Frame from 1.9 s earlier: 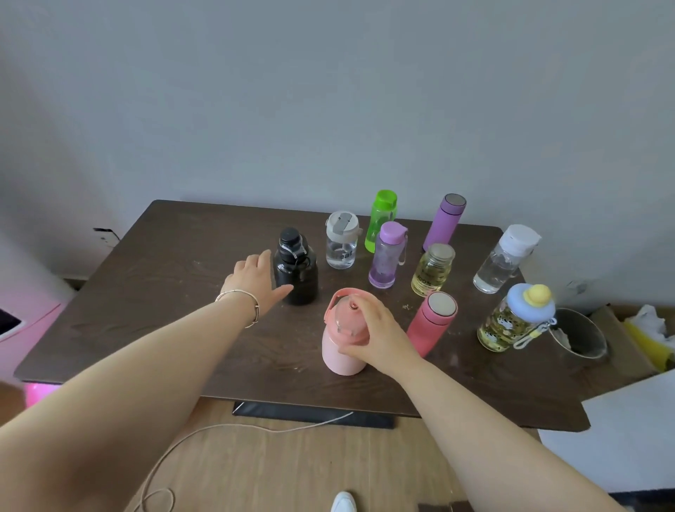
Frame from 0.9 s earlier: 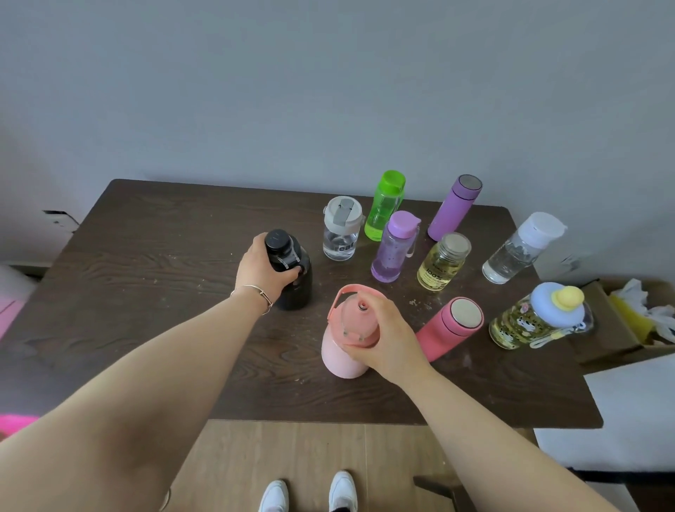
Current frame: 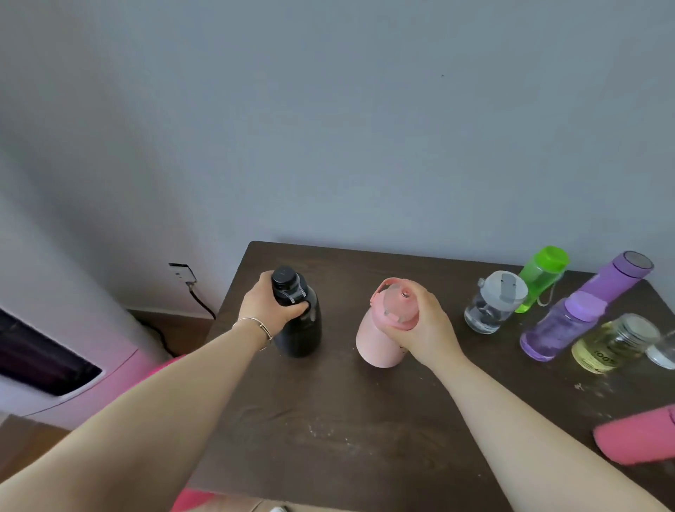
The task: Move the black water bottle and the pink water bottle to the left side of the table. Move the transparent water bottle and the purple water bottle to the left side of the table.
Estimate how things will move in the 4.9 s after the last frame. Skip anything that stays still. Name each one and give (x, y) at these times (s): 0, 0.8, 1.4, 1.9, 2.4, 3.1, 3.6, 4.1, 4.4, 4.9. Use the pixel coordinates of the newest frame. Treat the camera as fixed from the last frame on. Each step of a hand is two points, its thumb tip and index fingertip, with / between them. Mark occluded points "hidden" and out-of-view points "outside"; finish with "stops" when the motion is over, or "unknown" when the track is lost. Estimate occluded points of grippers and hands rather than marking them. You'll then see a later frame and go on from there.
black water bottle: (296, 315) (266, 249) (275, 239) stops
pink water bottle with handle: (387, 324) (322, 244) (322, 239) (323, 242) stops
left hand: (307, 304)/(282, 276) (270, 240)/(251, 219) (281, 229)/(264, 209) (281, 230)/(263, 209) (272, 243)/(259, 204) (326, 277)/(321, 235) (447, 317)/(441, 267) (499, 307)/(497, 262) (517, 305)/(503, 260) (522, 302)/(497, 268)
right hand: (379, 318)/(392, 284) (309, 232)/(323, 213) (310, 227)/(323, 212) (310, 232)/(321, 219) (325, 242)/(335, 213) (390, 280)/(410, 247) (528, 335)/(547, 300) (567, 323)/(597, 290) (557, 318)/(582, 292) (555, 314)/(582, 292)

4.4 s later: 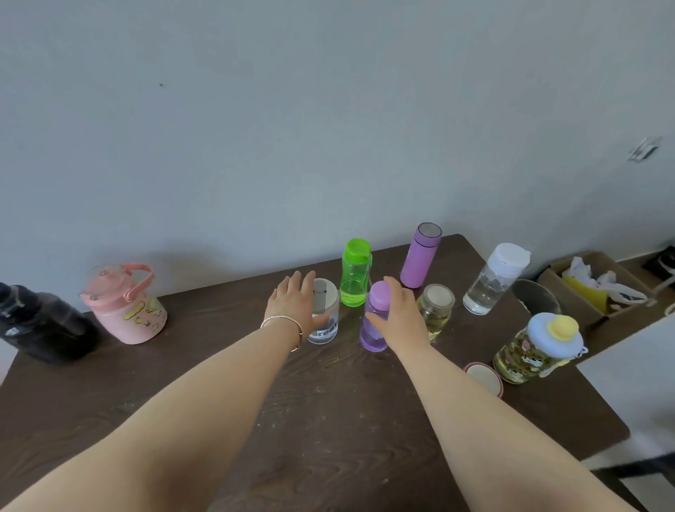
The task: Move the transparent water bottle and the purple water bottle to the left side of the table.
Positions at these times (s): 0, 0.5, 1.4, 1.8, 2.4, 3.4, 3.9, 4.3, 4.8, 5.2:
transparent bottle with grey flip lid: (324, 311) (321, 313) (201, 364) (92, 388) (28, 382) (41, 382) (34, 382) stops
translucent purple water bottle: (377, 317) (377, 315) (296, 336) (201, 350) (111, 354) (107, 363) stops
left hand: (330, 314)/(309, 270) (335, 309)/(310, 278) (209, 362)/(164, 332) (86, 387)/(39, 360) (4, 384)/outside (17, 386)/outside (17, 390)/outside (66, 395)/(39, 334) (280, 448)/(249, 378) (434, 452)/(415, 374)
right hand: (368, 315)/(385, 280) (366, 312)/(384, 280) (282, 343)/(295, 298) (170, 358)/(188, 308) (65, 363)/(87, 316) (65, 378)/(95, 315) (86, 378)/(106, 322) (154, 384)/(171, 328) (362, 451)/(378, 386) (519, 462)/(552, 408)

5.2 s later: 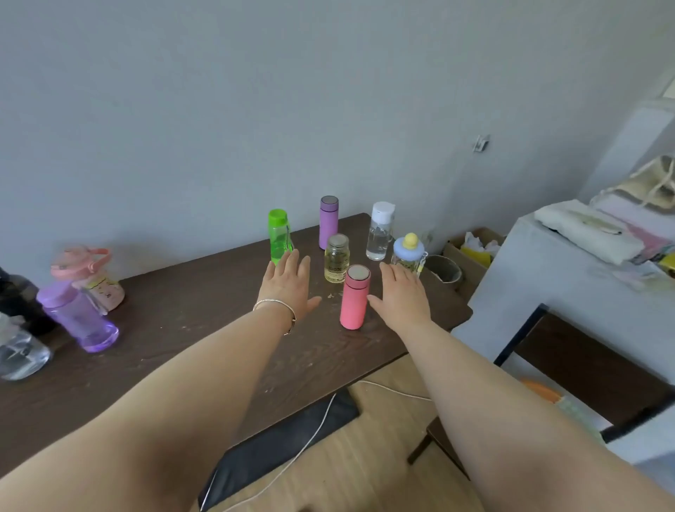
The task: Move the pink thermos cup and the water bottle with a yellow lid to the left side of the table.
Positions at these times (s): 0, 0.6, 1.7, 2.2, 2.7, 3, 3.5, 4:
pink thermos cup: (354, 298) (354, 298) (339, 298) (269, 311) (124, 351) (35, 376) outside outside
patterned bottle with yellow and blue lid: (408, 255) (408, 255) (402, 263) (340, 275) (209, 315) (134, 333) (71, 354) (71, 361)
left hand: (319, 294)/(304, 253) (363, 292)/(355, 256) (352, 288)/(338, 266) (280, 300)/(260, 278) (119, 345)/(91, 323) (21, 369)/outside outside outside
right hand: (370, 294)/(385, 263) (407, 267)/(435, 251) (392, 262)/(409, 239) (331, 276)/(342, 248) (187, 320)/(208, 277) (99, 343)/(130, 294) (23, 365)/(55, 316) (24, 372)/(54, 323)

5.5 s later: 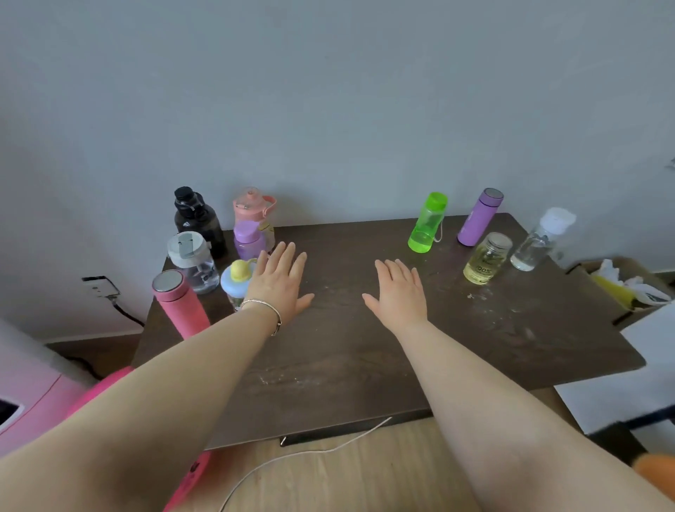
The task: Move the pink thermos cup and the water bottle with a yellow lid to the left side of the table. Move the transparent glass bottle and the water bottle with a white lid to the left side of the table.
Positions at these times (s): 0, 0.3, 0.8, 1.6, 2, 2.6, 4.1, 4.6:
glass bottle with silver lid: (487, 259) (487, 259) (487, 259) (487, 259) (492, 259) (492, 259) (353, 319) (251, 369)
clear bottle with white lid: (541, 240) (541, 240) (541, 240) (541, 240) (540, 241) (541, 240) (421, 303) (338, 326)
left hand: (312, 291)/(301, 249) (406, 293)/(388, 256) (482, 278)/(465, 244) (504, 258)/(498, 228) (502, 267)/(499, 236) (507, 264)/(498, 234) (369, 331)/(349, 284) (267, 377)/(238, 335)
right hand: (365, 292)/(381, 260) (469, 298)/(487, 273) (552, 284)/(576, 266) (552, 234)/(578, 213) (543, 237)/(566, 213) (546, 233)/(566, 215) (419, 304)/(439, 271) (331, 332)/(345, 290)

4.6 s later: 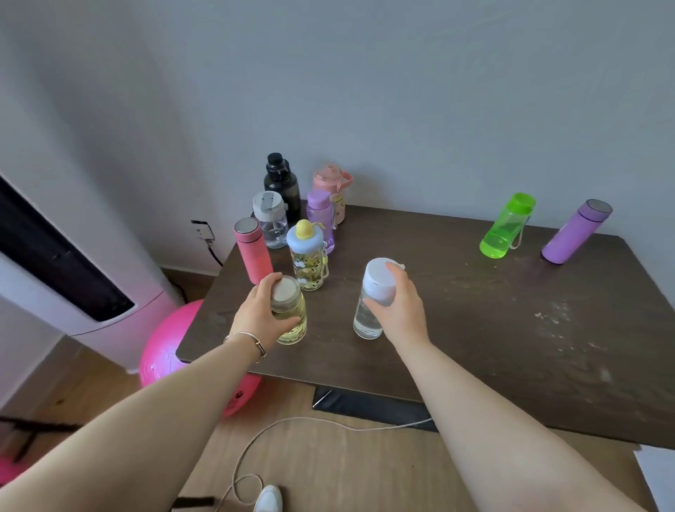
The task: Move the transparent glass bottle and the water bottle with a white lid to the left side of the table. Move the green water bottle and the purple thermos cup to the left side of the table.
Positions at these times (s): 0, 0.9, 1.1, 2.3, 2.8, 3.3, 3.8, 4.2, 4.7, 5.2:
glass bottle with silver lid: (289, 310) (241, 284) stops
clear bottle with white lid: (376, 298) (298, 280) stops
left hand: (300, 320)/(284, 278) (244, 290)/(235, 252) (243, 293)/(236, 254) (241, 294)/(230, 252) (274, 322)/(259, 279) (397, 341)/(389, 298) (465, 290)/(460, 253) (503, 251)/(489, 218) (532, 229)/(499, 208) (526, 227)/(500, 211)
right hand: (366, 299)/(388, 264) (285, 282)/(306, 251) (284, 284)/(307, 253) (292, 294)/(306, 253) (368, 323)/(384, 291) (489, 351)/(507, 320) (552, 317)/(571, 291) (596, 271)/(626, 256) (577, 226)/(603, 217) (572, 221)/(589, 217)

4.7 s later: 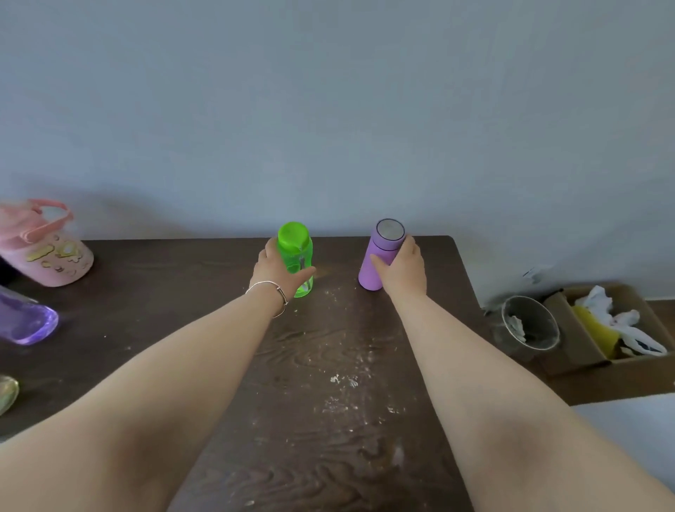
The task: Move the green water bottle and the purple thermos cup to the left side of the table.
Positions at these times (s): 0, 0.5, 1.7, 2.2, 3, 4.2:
green water bottle: (296, 259) (295, 259) (66, 441) outside outside outside
purple thermos cup: (380, 255) (379, 252) (196, 430) outside outside outside
left hand: (313, 272)/(278, 242) (311, 265)/(281, 244) (62, 480)/(22, 425) outside outside outside
right hand: (373, 257)/(404, 238) (367, 250)/(392, 237) (148, 461)/(212, 409) outside outside outside

